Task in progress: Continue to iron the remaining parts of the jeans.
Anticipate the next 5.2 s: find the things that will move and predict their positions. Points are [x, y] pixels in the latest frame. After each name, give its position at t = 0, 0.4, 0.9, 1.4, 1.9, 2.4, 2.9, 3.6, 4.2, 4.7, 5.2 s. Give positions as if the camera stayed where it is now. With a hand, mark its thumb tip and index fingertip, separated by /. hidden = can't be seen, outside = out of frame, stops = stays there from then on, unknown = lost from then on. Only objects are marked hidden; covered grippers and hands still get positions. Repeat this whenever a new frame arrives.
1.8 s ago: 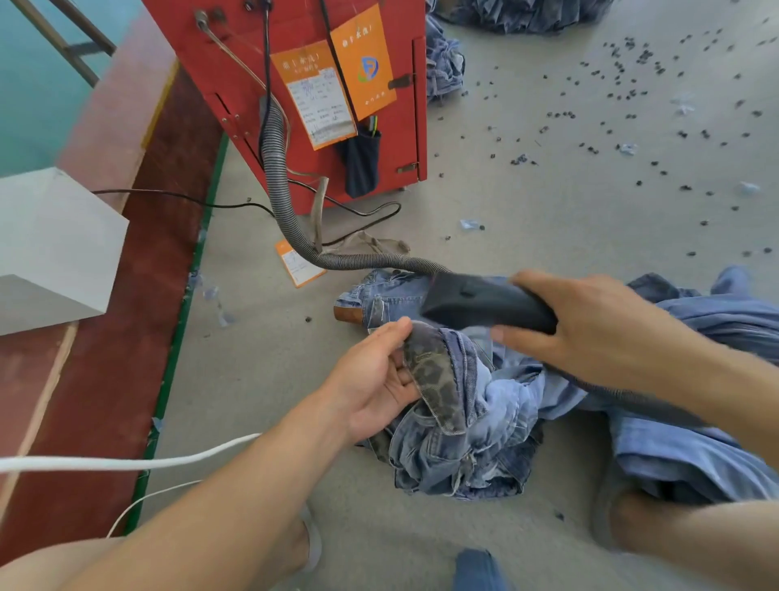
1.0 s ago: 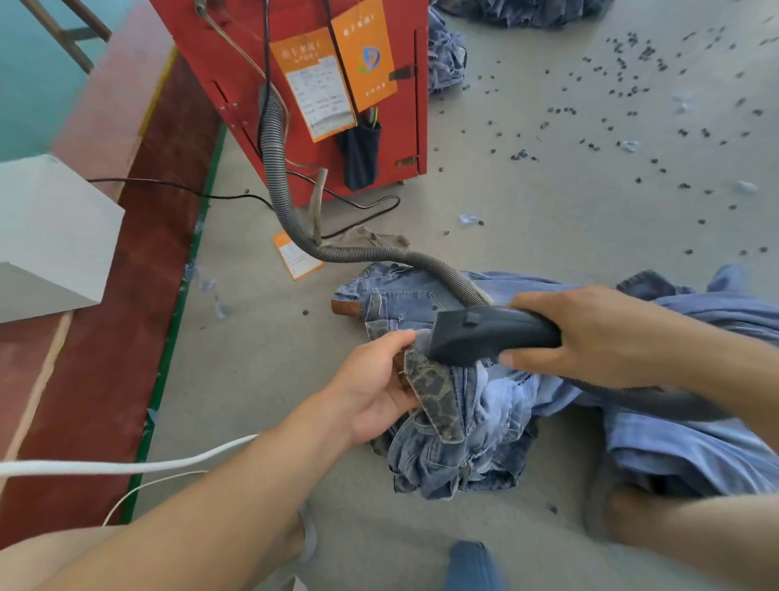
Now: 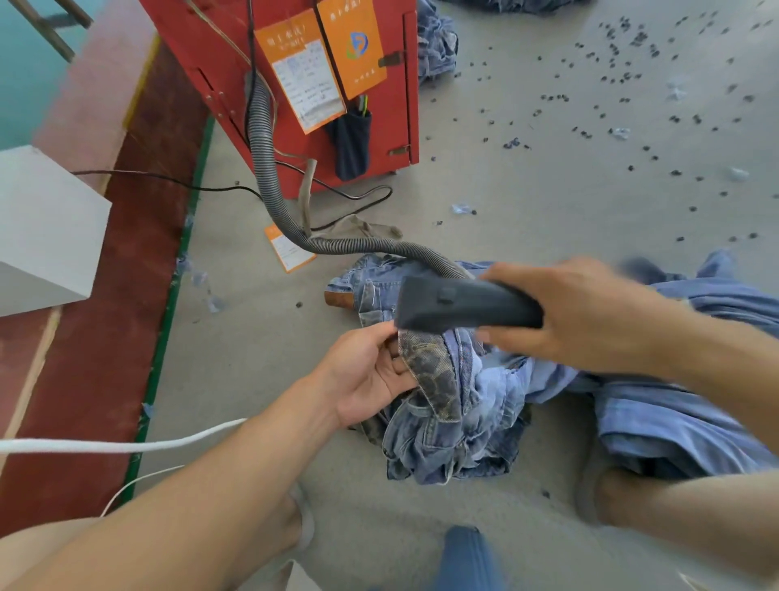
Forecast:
dark handheld nozzle with gray hose: [465, 305] [438, 326] [535, 325] [485, 372] [495, 354] [518, 280] [505, 304] [462, 396] [508, 297] [468, 329] [512, 283]
blue jeans with camouflage pocket flaps: [472, 388] [476, 397] [452, 379] [440, 386] [442, 387] [454, 377] [477, 415] [459, 437] [476, 417] [475, 394] [452, 400]
left hand: [405, 327]/[436, 326] [408, 334]/[433, 329] [352, 312]/[336, 338] [398, 355]/[394, 360] [397, 356]/[400, 361] [341, 310]/[381, 334] [397, 381]/[407, 401] [409, 378]/[419, 388] [409, 366]/[425, 368] [406, 321]/[444, 333] [356, 339]/[370, 359]
right hand: [484, 333]/[477, 305] [456, 349]/[450, 319] [552, 342]/[545, 318] [500, 385]/[498, 358] [508, 363]/[500, 338] [532, 302]/[522, 275] [526, 324]/[514, 300] [480, 408]/[463, 373] [525, 320]/[519, 298] [490, 350]/[479, 321] [527, 310]/[526, 288]

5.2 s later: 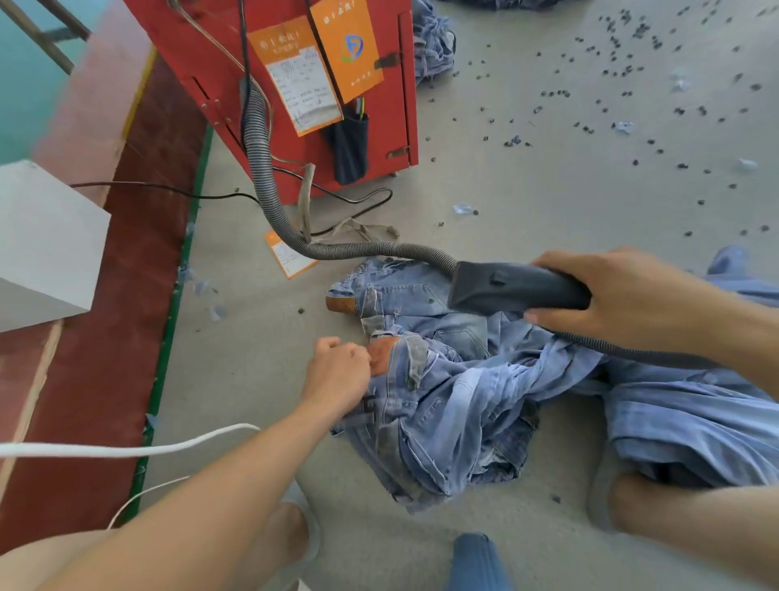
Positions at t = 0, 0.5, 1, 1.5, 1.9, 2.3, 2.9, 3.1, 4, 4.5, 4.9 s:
dark handheld nozzle with gray hose: [515, 288] [508, 318] [491, 342] [499, 310] [517, 313] [474, 357] [485, 309] [467, 357] [479, 331] [478, 296] [481, 300]
blue jeans with camouflage pocket flaps: [456, 408] [469, 416] [463, 403] [464, 401] [468, 403] [466, 416] [481, 407] [472, 420] [480, 415] [484, 410] [491, 410]
left hand: [357, 347]/[372, 367] [415, 390]/[412, 386] [398, 342]/[413, 339] [400, 343]/[420, 338] [402, 360]/[419, 350] [403, 353]/[419, 350] [406, 349]/[433, 346] [406, 352]/[435, 346] [417, 357]/[437, 364] [421, 359]/[450, 366] [422, 361]/[447, 364]
right hand: [531, 316]/[529, 293] [524, 338]/[511, 312] [508, 362]/[499, 333] [506, 330]/[517, 320] [524, 331]/[524, 318] [485, 375]/[494, 353] [489, 329]/[501, 318] [478, 373]/[495, 358] [488, 350]/[495, 330] [486, 319]/[491, 304] [489, 320]/[497, 307]

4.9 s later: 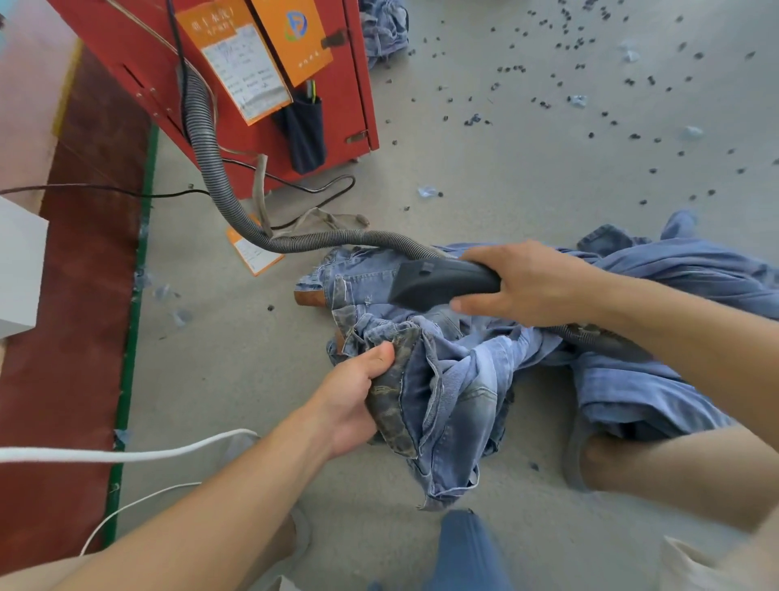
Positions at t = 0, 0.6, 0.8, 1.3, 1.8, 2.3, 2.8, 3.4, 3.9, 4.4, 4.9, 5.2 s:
dark handheld nozzle with gray hose: [444, 281] [473, 306] [483, 311] [472, 296] [501, 222] [546, 160] [520, 198] [485, 245] [406, 275] [403, 270] [414, 263] [449, 296]
blue jeans with camouflage pocket flaps: [460, 390] [446, 388] [445, 380] [453, 378] [439, 346] [439, 308] [453, 296] [425, 295] [433, 334] [447, 347] [452, 337] [442, 344]
left hand: [392, 347]/[418, 349] [366, 362]/[377, 367] [375, 347]/[387, 332] [384, 357]/[402, 330] [304, 316]/[288, 317] [324, 227]/[362, 240] [364, 314]/[356, 305] [379, 310]/[361, 299] [393, 360]/[388, 314] [394, 361]/[389, 313] [391, 351]/[393, 297] [381, 348]/[388, 293]
right hand: [453, 301]/[461, 288] [486, 321]/[489, 305] [493, 326]/[498, 310] [481, 312]/[489, 299] [513, 245]/[518, 228] [551, 194]/[571, 168] [529, 225]/[536, 204] [498, 264]/[496, 247] [417, 299]/[416, 275] [417, 297]/[414, 270] [426, 291]/[427, 265] [464, 314]/[462, 298]

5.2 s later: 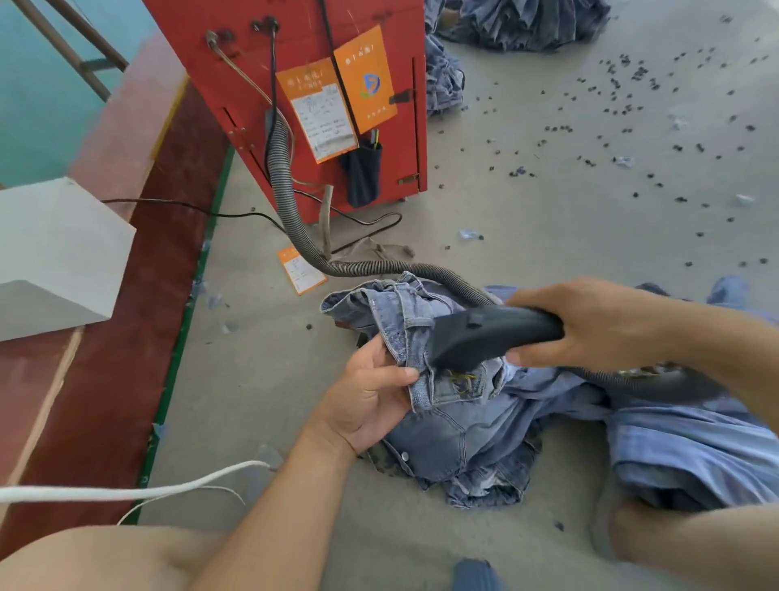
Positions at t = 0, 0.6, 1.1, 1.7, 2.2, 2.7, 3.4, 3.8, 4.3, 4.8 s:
dark handheld nozzle with gray hose: [492, 333] [468, 293] [502, 307] [500, 305] [510, 320] [543, 245] [499, 289] [579, 251] [591, 257] [588, 250]
blue jeans with camouflage pocket flaps: [481, 378] [493, 371] [481, 367] [486, 367] [475, 366] [487, 339] [469, 358] [474, 357] [477, 361] [474, 365]
left hand: [421, 374]/[431, 324] [426, 384]/[435, 330] [399, 375]/[411, 322] [410, 369]/[420, 315] [409, 364]/[418, 311] [448, 365]/[437, 311] [466, 363]/[488, 353] [460, 384]/[466, 353] [422, 388]/[426, 371] [375, 356]/[432, 344]
right hand: [504, 352]/[504, 336] [477, 319]/[482, 304] [512, 325]/[517, 313] [512, 330]/[507, 310] [522, 345]/[520, 328] [551, 276]/[562, 262] [502, 336]/[520, 263] [563, 299]/[581, 268] [573, 300]/[590, 272] [569, 296]/[590, 261]

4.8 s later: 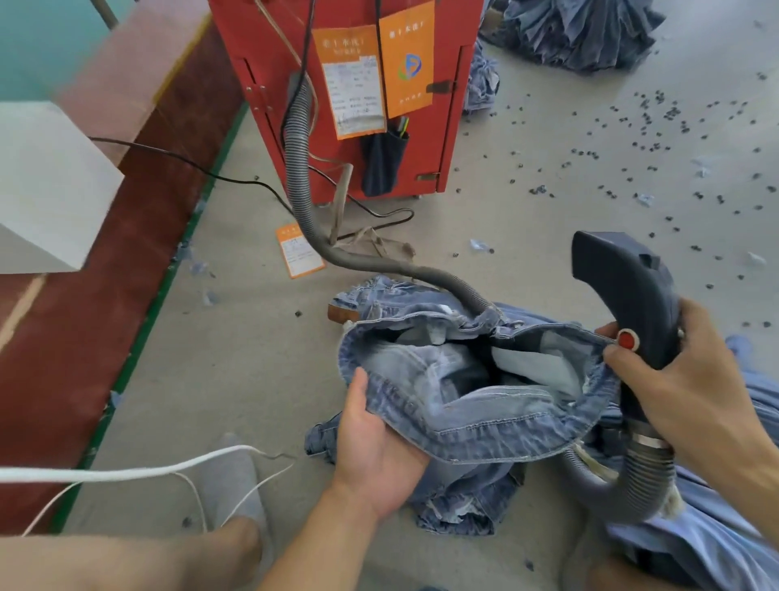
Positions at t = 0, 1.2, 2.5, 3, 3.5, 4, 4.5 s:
dark handheld nozzle with gray hose: [635, 292] [639, 216] [502, 392] [442, 402] [451, 405] [502, 377] [506, 391]
blue jeans with camouflage pocket flaps: [487, 396] [468, 379] [445, 465] [436, 472] [436, 472] [455, 464] [453, 459]
left hand: [374, 365]/[438, 362] [337, 271]/[381, 329] [341, 386]/[334, 410] [310, 394]/[318, 391] [308, 392]/[313, 390] [426, 417]/[411, 395] [419, 422]/[438, 410]
right hand: [603, 338]/[638, 305] [619, 245]/[636, 227] [518, 408]/[511, 380] [449, 412]/[461, 393] [461, 418]/[468, 395] [517, 397]/[510, 369] [523, 405]/[513, 377]

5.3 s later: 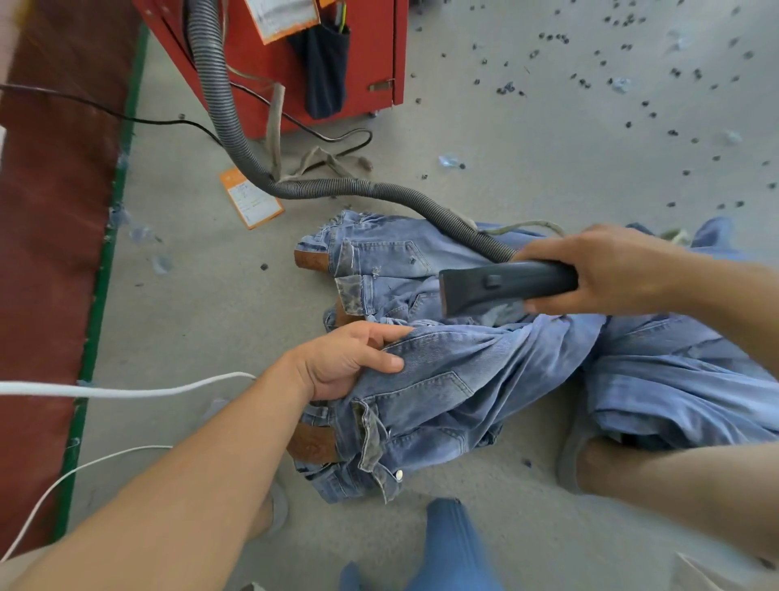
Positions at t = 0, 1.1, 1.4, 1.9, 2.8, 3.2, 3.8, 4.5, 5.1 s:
dark handheld nozzle with gray hose: [505, 286] [520, 283] [520, 266] [519, 259] [446, 344] [455, 220] [401, 358] [446, 294] [451, 277]
blue jeans with camouflage pocket flaps: [456, 390] [440, 381] [430, 363] [421, 326] [411, 318] [424, 343] [417, 375] [419, 371] [431, 373]
left hand: [402, 372]/[423, 342] [344, 428]/[332, 422] [297, 292]/[328, 300] [302, 295]/[324, 290] [309, 323]/[322, 313] [298, 368]/[325, 363] [309, 329]/[336, 339] [311, 350]/[348, 328] [328, 319]/[362, 315]
right hand: [524, 308]/[509, 278] [541, 302]/[523, 274] [539, 291]/[521, 258] [539, 280]/[518, 251] [459, 355]/[455, 324] [464, 247]/[468, 217] [419, 366]/[414, 333] [466, 314]/[446, 280] [477, 294]/[456, 265]

